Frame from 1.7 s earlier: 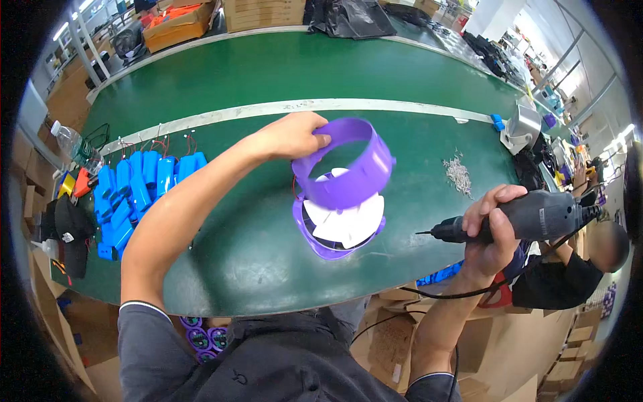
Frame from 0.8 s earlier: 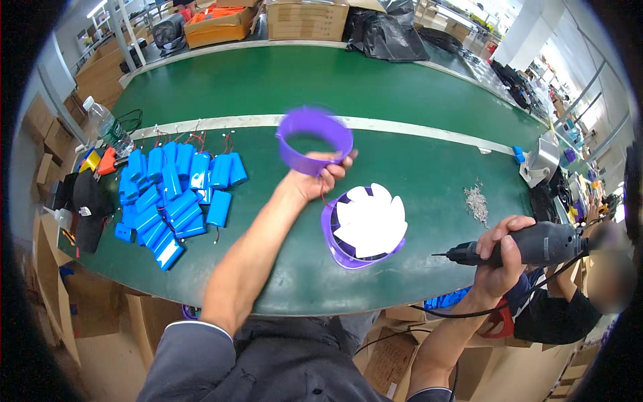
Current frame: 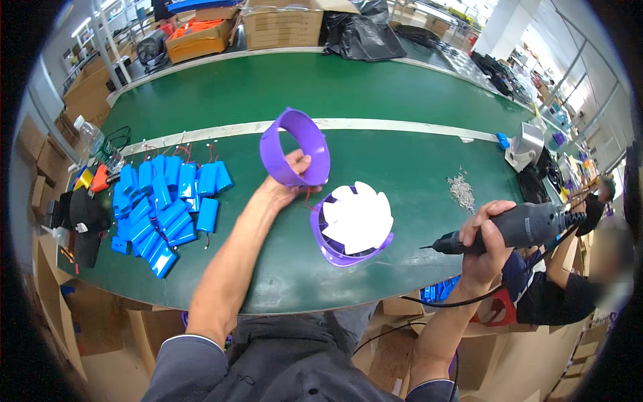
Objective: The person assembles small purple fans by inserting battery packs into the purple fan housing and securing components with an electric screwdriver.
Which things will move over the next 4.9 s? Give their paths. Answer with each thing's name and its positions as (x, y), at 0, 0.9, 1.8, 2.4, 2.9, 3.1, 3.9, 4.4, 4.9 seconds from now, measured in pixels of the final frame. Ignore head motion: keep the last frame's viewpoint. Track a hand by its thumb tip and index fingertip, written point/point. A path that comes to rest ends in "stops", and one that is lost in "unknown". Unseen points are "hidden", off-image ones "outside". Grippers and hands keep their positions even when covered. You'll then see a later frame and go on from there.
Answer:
purple plastic fan ring: (295, 149) (358, 214) (361, 114) (355, 85) (337, 89) (367, 80) stops
purple fan housing with white blades: (353, 225) (353, 225) (357, 139) (352, 93) (335, 97) (366, 85) stops
dark gray electric screwdriver: (507, 229) (473, 150) stops
left hand: (313, 158)/(319, 157) (321, 242)/(325, 166) (357, 100)/(337, 125) (330, 82)/(333, 61) (307, 87)/(314, 64) (290, 83)/(289, 61) (188, 213)/(187, 173) (127, 259)/(118, 233) (125, 255)/(118, 231)
right hand: (485, 224)/(495, 207) (409, 222)/(418, 177) (394, 122)/(373, 132) (371, 82)/(374, 72) (341, 90)/(353, 72) (365, 94)/(372, 78) (239, 221)/(245, 193) (428, 157)/(442, 149) (413, 127)/(420, 126)

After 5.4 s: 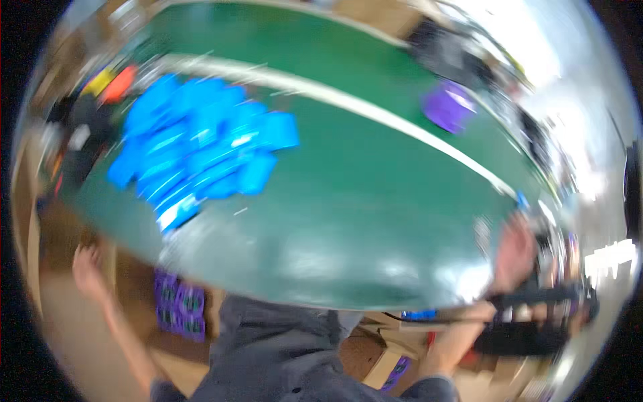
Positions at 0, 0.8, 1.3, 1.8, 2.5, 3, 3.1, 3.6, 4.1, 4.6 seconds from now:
dark gray electric screwdriver: (537, 298) hidden hidden hidden (553, 240) (535, 276) (536, 286) (545, 288) (549, 206) (536, 194)
purple fan housing with white blades: hidden (185, 253) (194, 256) (196, 266) (161, 289) (327, 251) (385, 239) (442, 220) stops
green circuit board with display: hidden (185, 253) (194, 256) (195, 266) (159, 295) (323, 258) (390, 244) (451, 219) stops
left hand: (90, 242)/(91, 234) (219, 285)/(219, 282) (209, 258)/(211, 256) (212, 268)/(213, 267) (154, 309)/(150, 302) (273, 233)/(275, 226) (351, 212)/(344, 211) (430, 169)/(412, 170) (437, 176)/(441, 185) (439, 177)/(442, 190)
right hand: (524, 228)/(519, 213) (576, 172)/(571, 160) outside (352, 3)/(354, 14) (555, 225)/(549, 213) (530, 271)/(546, 253) (534, 279)/(550, 260) (549, 271)/(562, 252) (542, 183)/(549, 168) (522, 170)/(530, 156)

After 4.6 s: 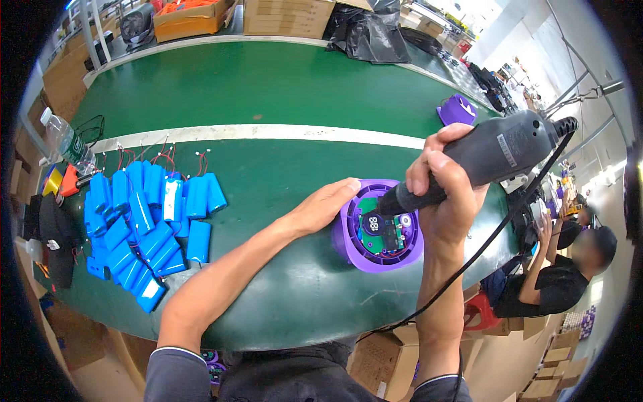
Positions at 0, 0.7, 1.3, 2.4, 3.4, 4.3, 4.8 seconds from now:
dark gray electric screwdriver: (474, 161) (473, 162) (468, 156) (524, 203) (526, 220) (519, 239) (512, 240)
purple fan housing with white blades: (379, 225) (378, 225) (377, 225) (389, 228) (379, 243) stops
left hand: (356, 183)/(369, 190) (357, 184)/(369, 191) (357, 181)/(369, 189) (372, 195)/(372, 190) (365, 170)/(368, 174) (348, 182)/(352, 180) (372, 219)/(379, 212)
right hand: (434, 157)/(444, 131) (434, 154)/(446, 133) (418, 153)/(431, 138) (493, 192)/(502, 176) (501, 215)/(509, 194) (495, 252)/(497, 219) (484, 249)/(486, 218)

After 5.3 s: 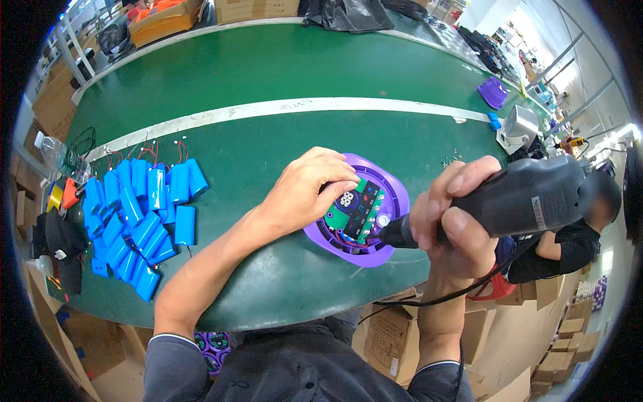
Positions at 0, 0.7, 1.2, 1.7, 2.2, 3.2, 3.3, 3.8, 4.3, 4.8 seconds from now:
dark gray electric screwdriver: (494, 203) (505, 213) (531, 232) (548, 264) (568, 285) (547, 276) (545, 275) (539, 270) (536, 276) (517, 246)
purple fan housing with white blades: (357, 210) (356, 214) (373, 214) stops
green circuit board with display: (355, 207) (355, 207) (355, 207) (355, 207) (355, 207) (355, 208) (353, 209) (364, 197) (354, 171) (381, 160)
left hand: (350, 186)/(353, 179) (349, 181)/(355, 174) (352, 240)/(357, 233) (358, 240)/(359, 235) (441, 173)/(441, 173) (329, 225)/(376, 185) (329, 222)/(378, 186) (338, 218)/(386, 170) (341, 203)/(360, 143) (372, 194)/(390, 133)
right hand: (448, 211)/(465, 177) (446, 202)/(468, 173) (478, 221)/(500, 188) (522, 258)/(533, 231) (552, 278)/(560, 262) (518, 273)/(528, 248) (516, 273)/(527, 248) (515, 265)/(523, 242) (545, 288)/(529, 220) (407, 182)/(395, 160)

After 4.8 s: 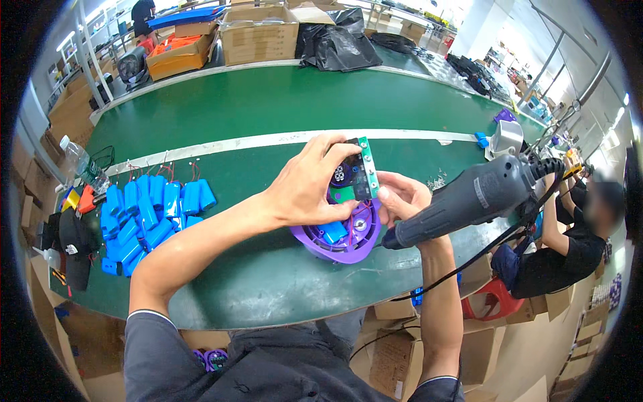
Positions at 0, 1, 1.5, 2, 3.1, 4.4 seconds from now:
green circuit board with display: (353, 172) (348, 147) (350, 135) (356, 143) (349, 165) (349, 165)
blue battery pack: (333, 230) (333, 230) (333, 230) (333, 230) (373, 202) hidden
left hand: (349, 203)/(357, 150) (346, 142)/(351, 149) (348, 130)/(353, 134) (354, 140)/(360, 144) (362, 156)/(345, 126) (127, 241)/(119, 222)
right hand: (378, 190)/(371, 176) (395, 182)/(393, 173) (377, 192)/(378, 184) (358, 180)/(351, 175) (419, 177)/(421, 201) (414, 197)/(403, 174)

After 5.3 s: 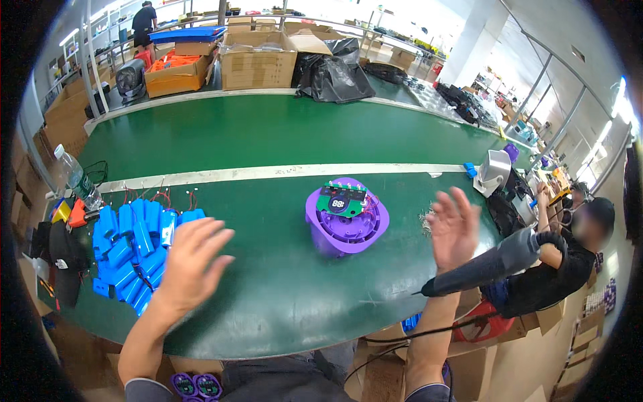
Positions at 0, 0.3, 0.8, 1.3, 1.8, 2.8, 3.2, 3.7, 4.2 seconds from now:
dark gray electric screwdriver: (487, 265) (495, 263) (488, 243) (473, 227) (463, 215) (435, 211) (428, 212) (436, 222) (415, 193)
purple fan housing with white blades: (346, 217) (346, 217) (349, 217) (330, 239) stops
green circuit board with display: (342, 200) (342, 200) (363, 198) hidden hidden hidden hidden hidden hidden
left hand: (223, 260)/(226, 232) (332, 257)/(349, 205) (352, 221)/(361, 205) (303, 221)/(314, 224) (341, 249)/(324, 190) (343, 264)/(357, 214) stops
right hand: (472, 214)/(457, 187) (505, 301)/(507, 221) (472, 250)/(486, 222) (452, 236)/(472, 207) (444, 206)/(455, 179) (407, 203)/(413, 187) (393, 209)/(401, 190) (407, 235)/(405, 207) (385, 200)/(388, 190)

